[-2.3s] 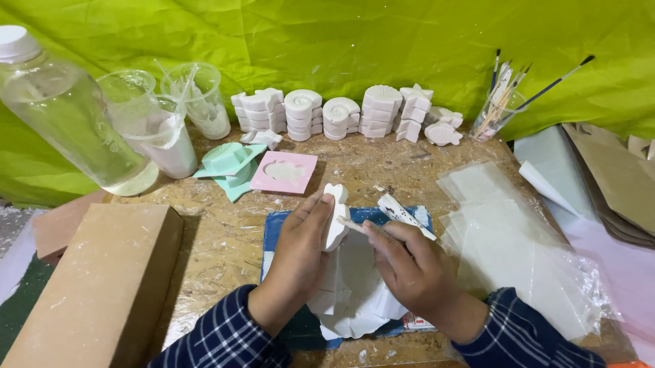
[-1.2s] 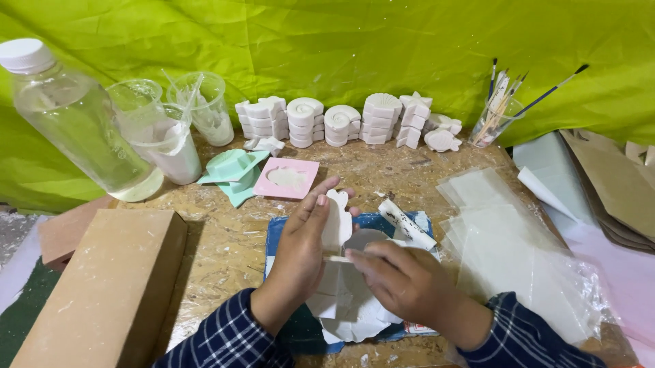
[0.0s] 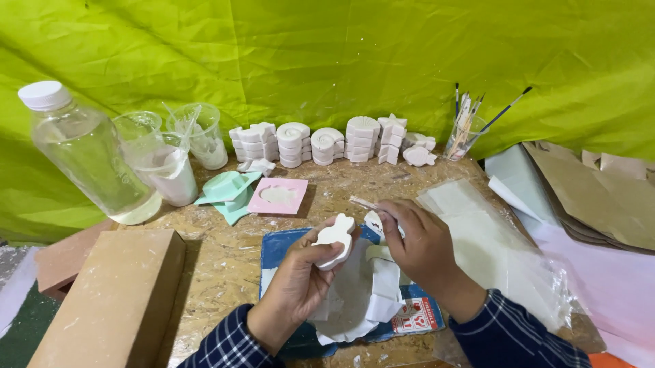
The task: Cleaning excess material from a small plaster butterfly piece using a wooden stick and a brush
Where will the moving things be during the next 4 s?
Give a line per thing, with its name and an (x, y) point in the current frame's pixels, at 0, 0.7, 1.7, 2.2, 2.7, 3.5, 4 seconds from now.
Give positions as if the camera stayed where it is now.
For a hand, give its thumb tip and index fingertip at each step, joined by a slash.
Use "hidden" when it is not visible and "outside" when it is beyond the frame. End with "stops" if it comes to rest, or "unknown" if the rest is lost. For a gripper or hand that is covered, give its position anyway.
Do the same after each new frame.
white plaster fish piece: (335, 241) (335, 244) (337, 243) (328, 237) (332, 233) (327, 230) (323, 229)
flat wooden stick: (372, 206) (356, 231) (356, 222) (348, 239) (357, 232) (349, 240) (342, 249)
left hand: (341, 248)/(337, 217) (347, 250)/(335, 214) (349, 254)/(336, 218) (342, 247)/(329, 212) (343, 253)/(329, 204) (335, 251)/(332, 200) (327, 239)/(326, 202)
right hand: (384, 215)/(380, 203) (373, 241)/(359, 228) (374, 234)/(361, 220) (365, 248)/(354, 234) (368, 240)/(361, 230) (361, 249)/(355, 237) (355, 261)/(347, 247)

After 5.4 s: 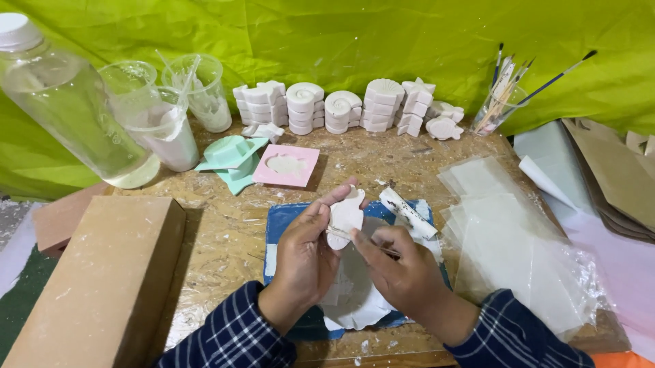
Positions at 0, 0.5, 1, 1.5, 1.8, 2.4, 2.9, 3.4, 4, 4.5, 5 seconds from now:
flat wooden stick: (363, 242) (361, 244) (363, 236) (366, 226) (368, 218) (358, 240) (365, 219) (373, 210) (368, 222) (368, 222) (359, 231)
left hand: (327, 205)/(348, 188) (324, 203)/(345, 186) (320, 198)/(340, 180) (321, 200)/(342, 182) (324, 202)/(346, 188) (329, 205)/(351, 192) (331, 206)/(351, 194) (363, 241)/(359, 183) (368, 241)/(362, 182) (358, 248)/(356, 184) (324, 201)/(343, 180)
right hand: (372, 248)/(356, 231) (368, 249)/(353, 233) (374, 244)/(358, 229) (375, 240)/(366, 219) (376, 239)/(367, 216) (376, 249)/(355, 235) (373, 237)/(366, 216) (385, 225)/(375, 209) (378, 238)/(369, 220) (381, 238)/(370, 218) (373, 248)/(358, 225)

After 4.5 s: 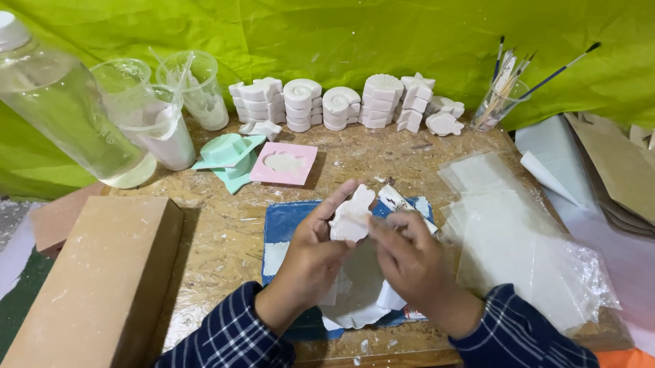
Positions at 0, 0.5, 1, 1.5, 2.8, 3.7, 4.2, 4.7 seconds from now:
white plaster fish piece: (352, 216) (343, 210) (339, 209) (353, 217) (371, 233) (359, 230) (392, 222) (359, 249)
flat wooden stick: (366, 223) (357, 232) (436, 195) (462, 202) stops
left hand: (357, 248)/(355, 183) (322, 201)/(342, 178) (352, 224)/(342, 181) (366, 232)/(361, 200) (383, 265)/(365, 191) (376, 247)/(354, 201) (359, 267)/(310, 163) (285, 192)/(334, 170)
right hand: (381, 237)/(369, 217) (373, 247)/(358, 225) (433, 203)/(435, 190) (429, 196)/(454, 145) (391, 242)/(388, 217) (381, 280)/(375, 216) (406, 243)/(415, 215) (377, 264)/(379, 247)

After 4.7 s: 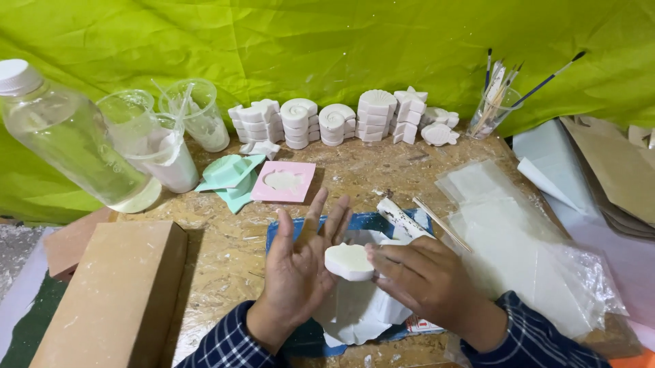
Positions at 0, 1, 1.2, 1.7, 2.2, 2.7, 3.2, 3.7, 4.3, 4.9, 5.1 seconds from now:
white plaster fish piece: (353, 262) (357, 241) (368, 248) (365, 245) (353, 247) (357, 248) (357, 242) (362, 249) stops
long blue-handled paintbrush: (532, 91) (532, 91) (532, 91) (532, 91) (532, 91) (627, 35) (514, 179) (481, 245) (480, 250) (455, 247) (462, 235)
left hand: (279, 209)/(326, 186) (362, 250)/(348, 209) (372, 260)/(351, 209) (362, 253)/(346, 212) (354, 245)/(347, 213) (367, 261)/(343, 207) (369, 259)/(353, 209) (374, 269)/(367, 217) (373, 266)/(365, 219) (373, 267)/(361, 215) (373, 266)/(361, 216)
right hand: (372, 275)/(372, 259) (384, 288)/(361, 224) (408, 295)/(399, 226) (397, 259)/(392, 195) (553, 89)/(585, 83) outside (449, 195)/(431, 201) (402, 247)/(392, 243) (398, 246)/(390, 241) (388, 255)/(376, 249) (396, 240)/(385, 244)

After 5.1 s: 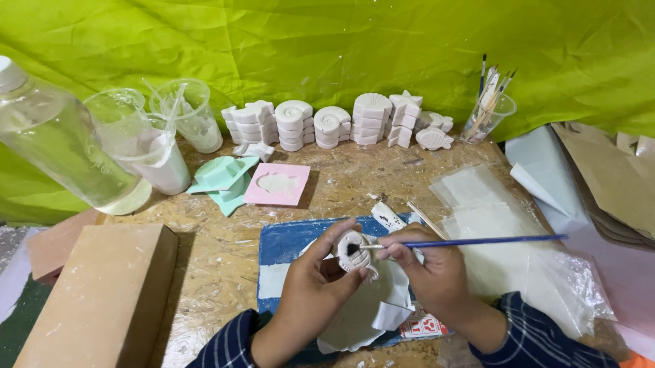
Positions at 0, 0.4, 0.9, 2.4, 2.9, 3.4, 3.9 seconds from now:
white plaster fish piece: (355, 254) (355, 253) (355, 259) (357, 264) (358, 267) (356, 261) (354, 253)
long blue-handled paintbrush: (457, 242) (451, 254) (462, 234) (464, 241) (464, 242) (475, 236) (460, 277)
left hand: (368, 272)/(356, 221) (368, 273)/(359, 222) (357, 259)/(358, 224) (351, 263)/(357, 227) (350, 268)/(361, 233) (358, 273)/(353, 224) (364, 278)/(356, 222)
right hand: (392, 246)/(381, 250) (383, 260)/(375, 249) (407, 238)/(396, 238) (404, 245)/(392, 242) (403, 245)/(393, 244) (406, 241)/(395, 242) (381, 274)/(374, 267)

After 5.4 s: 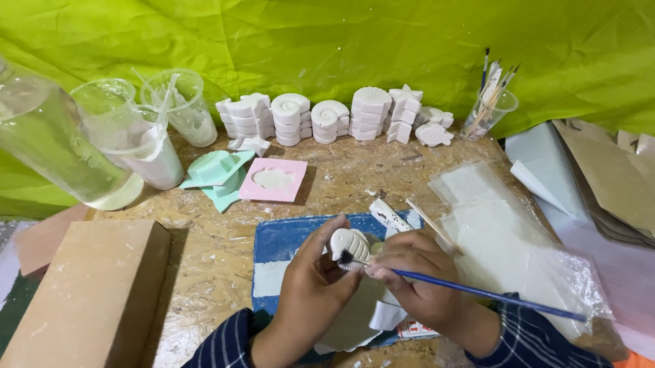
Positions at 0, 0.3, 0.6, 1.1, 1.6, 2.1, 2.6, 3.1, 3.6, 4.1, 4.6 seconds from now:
white plaster fish piece: (350, 248) (346, 245) (344, 245) (335, 233) (340, 241) (336, 241) (335, 233) (327, 225) (345, 236) (342, 243) (359, 258)
long blue-handled paintbrush: (463, 288) (472, 297) (479, 277) (457, 213) (606, 67) (518, 84) (531, 91) stops
left hand: (361, 272)/(347, 220) (354, 268)/(343, 221) (356, 267)/(339, 220) (344, 250)/(320, 208) (348, 256)/(329, 212) (330, 242)/(325, 210) (329, 235)/(314, 204) (311, 220)/(317, 196) (338, 243)/(322, 200) (354, 259)/(346, 231) (360, 277)/(340, 222)
right hand: (379, 273)/(369, 268) (386, 271)/(379, 267) (392, 250)/(387, 243) (444, 181)/(431, 167) (603, 55)/(588, 47) (521, 74)/(511, 70) (570, 61)/(613, 33) (351, 330)/(326, 253) (371, 230)/(370, 172) (372, 301)/(341, 230) (358, 275)/(348, 237)

